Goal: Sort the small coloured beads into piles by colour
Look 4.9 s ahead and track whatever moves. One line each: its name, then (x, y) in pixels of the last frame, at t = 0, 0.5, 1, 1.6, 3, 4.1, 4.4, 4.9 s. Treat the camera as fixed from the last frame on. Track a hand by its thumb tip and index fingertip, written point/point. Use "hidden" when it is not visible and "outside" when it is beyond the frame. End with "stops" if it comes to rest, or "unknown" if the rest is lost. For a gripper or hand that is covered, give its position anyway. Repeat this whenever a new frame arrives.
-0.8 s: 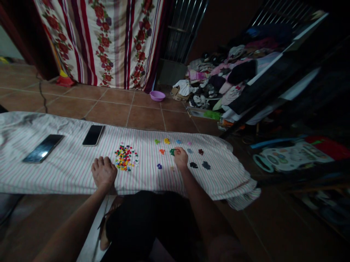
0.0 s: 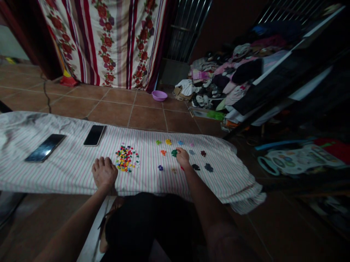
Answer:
white bead: hidden hidden hidden hidden (142, 159) (179, 153) (179, 153) hidden
right hand: (179, 154)/(175, 150) (178, 154)/(175, 150) (175, 151)/(171, 146) (137, 163)/(135, 161) (143, 161)/(141, 159) (180, 155)/(176, 153) (181, 156)/(177, 152) (177, 154)/(173, 149)

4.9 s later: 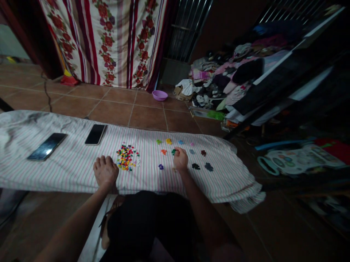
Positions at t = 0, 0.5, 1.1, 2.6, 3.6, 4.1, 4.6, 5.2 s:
white bead: hidden hidden (137, 161) (168, 154) (186, 151) (186, 150) hidden hidden
right hand: (177, 153)/(173, 149) (144, 163)/(140, 161) (140, 162)/(136, 161) (171, 156)/(168, 154) (189, 156)/(183, 152) (189, 156)/(184, 150) (189, 156)/(184, 150) (159, 157)/(155, 153)

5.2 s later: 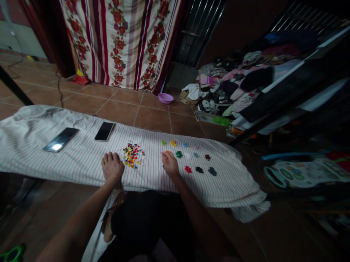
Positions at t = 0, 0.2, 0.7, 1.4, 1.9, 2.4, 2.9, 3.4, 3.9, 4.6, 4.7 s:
left hand: (118, 160)/(116, 155) (118, 160)/(116, 155) (118, 160)/(116, 154) (128, 171)/(119, 159) (135, 161)/(130, 151) (128, 160)/(125, 152) (126, 160)/(125, 159) stops
right hand: (164, 157)/(160, 154) (146, 164)/(144, 160) (143, 165)/(142, 164) (146, 167)/(143, 160) (146, 168)/(142, 161) (146, 167)/(142, 161) (147, 167)/(142, 160) (140, 150)/(137, 150) (137, 147)/(134, 148) stops

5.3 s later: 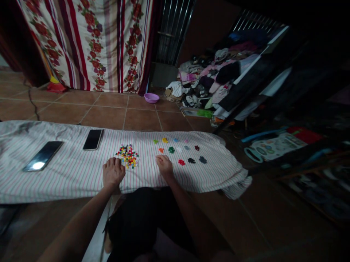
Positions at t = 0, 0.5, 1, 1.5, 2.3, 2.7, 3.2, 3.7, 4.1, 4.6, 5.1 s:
beige bead: (156, 157) (170, 163) (170, 163) hidden hidden hidden hidden hidden hidden hidden hidden
beige bead: hidden hidden hidden hidden hidden hidden hidden (125, 148) (139, 147) (172, 158) (170, 162)
right hand: (158, 160)/(155, 158) (172, 165)/(168, 163) (172, 167)/(169, 162) (171, 166)/(171, 161) (147, 162)/(143, 159) (133, 153)/(128, 155) (128, 151)/(126, 152) (129, 148)/(127, 150) (142, 150)/(138, 149) (174, 160)/(171, 159) (172, 167)/(168, 162)

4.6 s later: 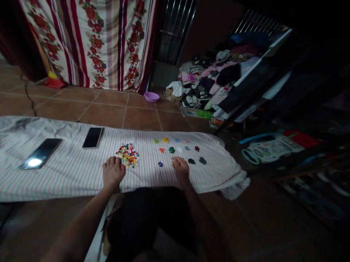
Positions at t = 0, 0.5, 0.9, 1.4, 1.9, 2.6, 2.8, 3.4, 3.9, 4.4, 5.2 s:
beige bead: hidden hidden hidden hidden hidden hidden hidden hidden hidden (121, 150) (140, 153)
right hand: (174, 161)/(171, 159) (172, 167)/(168, 162) (173, 168)/(170, 161) (177, 168)/(174, 161) (172, 169)/(172, 163) (172, 168)/(170, 163) (172, 168)/(171, 163) (174, 165)/(173, 161) (139, 157)/(136, 156) (123, 152)/(120, 153) (144, 156)/(139, 154)

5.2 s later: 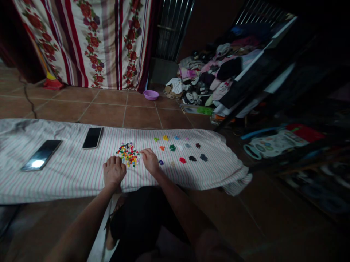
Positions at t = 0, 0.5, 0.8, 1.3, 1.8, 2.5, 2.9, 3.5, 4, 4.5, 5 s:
beige bead: (141, 152) (175, 161) (174, 162) hidden hidden hidden hidden hidden hidden hidden hidden
beige bead: hidden hidden hidden hidden hidden hidden hidden hidden (126, 152) (138, 154) (173, 163)
right hand: (145, 155)/(139, 153) (178, 165)/(173, 160) (177, 166)/(173, 161) (171, 166)/(172, 160) (170, 165)/(171, 161) (174, 163)/(174, 160) (156, 158)/(152, 156) (128, 154)/(126, 154) (127, 152)/(125, 153) (140, 157)/(137, 155) (176, 165)/(173, 162)

